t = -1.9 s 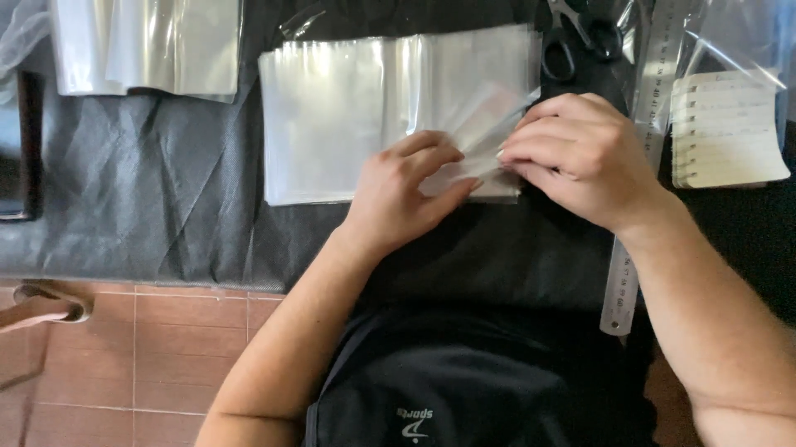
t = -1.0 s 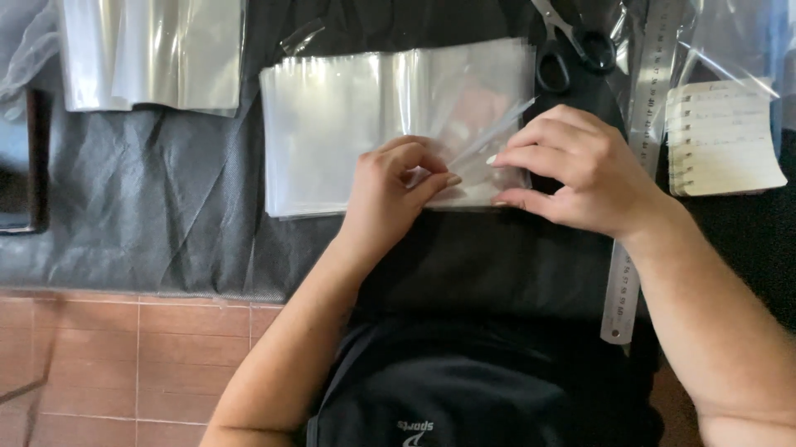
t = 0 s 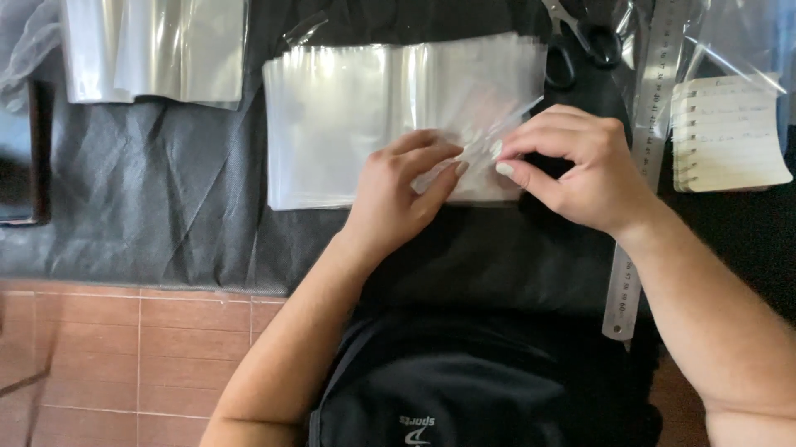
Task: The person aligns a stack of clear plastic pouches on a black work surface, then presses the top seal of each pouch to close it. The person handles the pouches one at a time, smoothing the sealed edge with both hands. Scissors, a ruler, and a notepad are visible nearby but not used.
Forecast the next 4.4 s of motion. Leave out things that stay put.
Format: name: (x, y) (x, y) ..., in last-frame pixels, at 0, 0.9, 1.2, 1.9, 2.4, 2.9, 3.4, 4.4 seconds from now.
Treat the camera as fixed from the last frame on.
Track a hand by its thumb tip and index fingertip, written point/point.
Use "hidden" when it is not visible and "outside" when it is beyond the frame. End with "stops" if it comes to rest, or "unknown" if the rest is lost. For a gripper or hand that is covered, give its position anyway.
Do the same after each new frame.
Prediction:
left hand: (459, 168)/(460, 152) (453, 156)/(428, 172) (455, 157)/(426, 172) (466, 173)/(421, 177) (434, 156)/(453, 102) (443, 160)/(436, 152) (444, 162)/(464, 150) (459, 170)/(456, 170)
right hand: (495, 166)/(500, 160) (502, 178)/(526, 131) (498, 183)/(507, 121) (494, 182)/(492, 124) (509, 165)/(504, 158) (493, 191)/(508, 164) (513, 186)/(500, 175) (504, 141)/(522, 140)

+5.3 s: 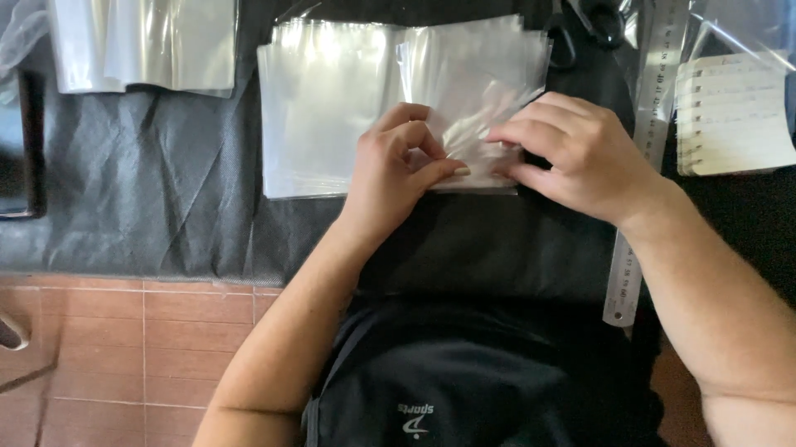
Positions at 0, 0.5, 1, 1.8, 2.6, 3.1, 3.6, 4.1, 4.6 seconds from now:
left hand: (463, 166)/(435, 164) (452, 151)/(461, 142) (429, 159)/(462, 158) (452, 156)/(455, 155) (460, 159)/(462, 157) (453, 160)/(449, 159) (457, 155)/(462, 146) (455, 153)/(452, 153) (449, 152)/(460, 135)
right hand: (500, 168)/(492, 136) (504, 149)/(507, 143) (512, 142)/(512, 150) (497, 133)/(516, 128) (499, 148)/(507, 149) (491, 169)/(503, 138) (502, 140)/(507, 154) (494, 147)/(495, 122) (489, 153)/(497, 134)

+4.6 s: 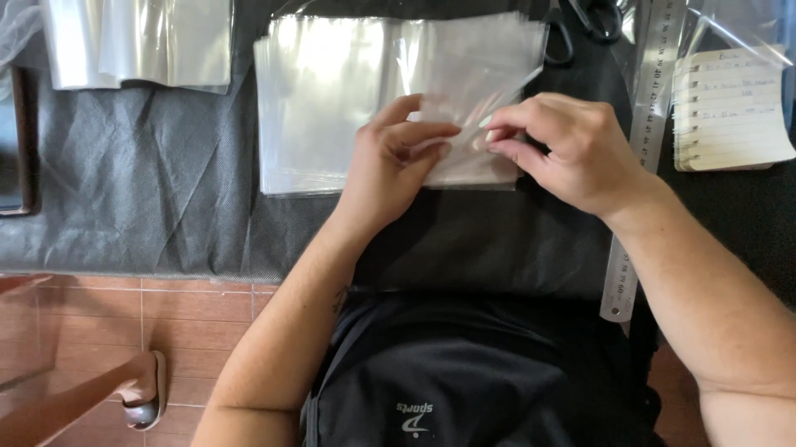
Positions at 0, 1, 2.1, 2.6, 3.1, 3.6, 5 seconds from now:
left hand: (446, 147)/(456, 130) (448, 137)/(423, 140) (448, 142)/(439, 144) (419, 143)/(439, 140) (446, 148)/(456, 144) (439, 137)/(438, 135) (455, 152)/(435, 155)
right hand: (486, 148)/(494, 128) (484, 155)/(488, 151) (492, 143)/(496, 138) (487, 138)/(503, 133) (490, 127)/(495, 122) (483, 195)/(489, 162) (476, 155)/(493, 114)

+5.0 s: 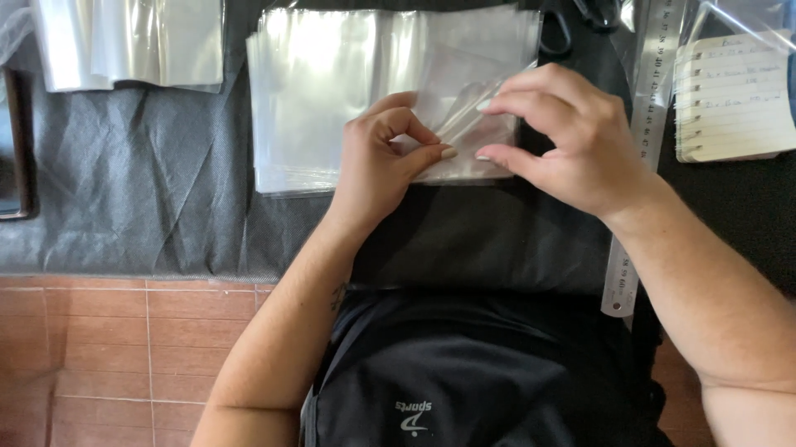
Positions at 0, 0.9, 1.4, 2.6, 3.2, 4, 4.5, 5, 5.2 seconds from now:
left hand: (452, 148)/(431, 151) (452, 145)/(451, 141) (441, 135)/(455, 123) (451, 146)/(446, 145) (439, 154)/(458, 147) (429, 144)/(454, 142) (453, 163)/(461, 142) (450, 143)/(447, 140) (447, 137)/(433, 144)
right hand: (474, 151)/(489, 108) (480, 136)/(495, 116) (501, 152)/(494, 144) (489, 149)/(487, 112) (478, 130)/(486, 126) (501, 159)/(491, 152) (485, 129)/(498, 136) (485, 128)/(504, 135) (479, 173)/(481, 156)

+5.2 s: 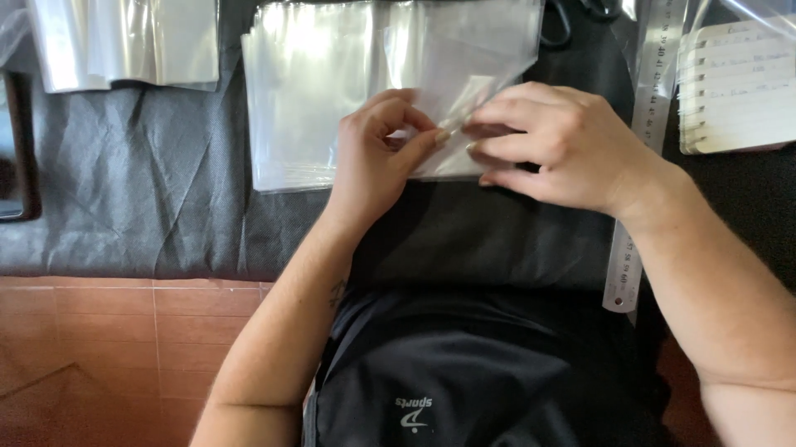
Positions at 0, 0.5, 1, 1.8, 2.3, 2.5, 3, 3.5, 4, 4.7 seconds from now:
left hand: (441, 132)/(427, 140) (421, 132)/(410, 135) (434, 155)/(451, 144) (435, 120)/(427, 136) (443, 138)/(430, 140) (446, 136)/(423, 144) (436, 137)/(447, 128) (447, 138)/(436, 139) (425, 118)/(398, 112) (440, 130)/(433, 133)
right hand: (475, 169)/(477, 151) (486, 164)/(474, 158) (474, 129)/(476, 128) (490, 151)/(491, 149) (491, 155)/(488, 152) (492, 147)/(493, 140) (487, 142)/(479, 130) (492, 138)/(480, 127) (493, 144)/(485, 135) (493, 138)/(482, 111)

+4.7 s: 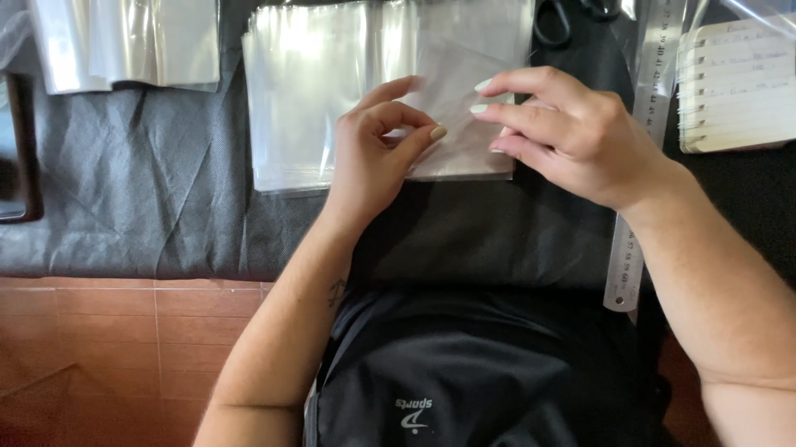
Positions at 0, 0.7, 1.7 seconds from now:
left hand: (440, 129)/(433, 133) (442, 140)/(444, 130) (425, 127)/(438, 115)
right hand: (493, 137)/(481, 110) (478, 109)/(484, 112) (493, 166)/(474, 152)

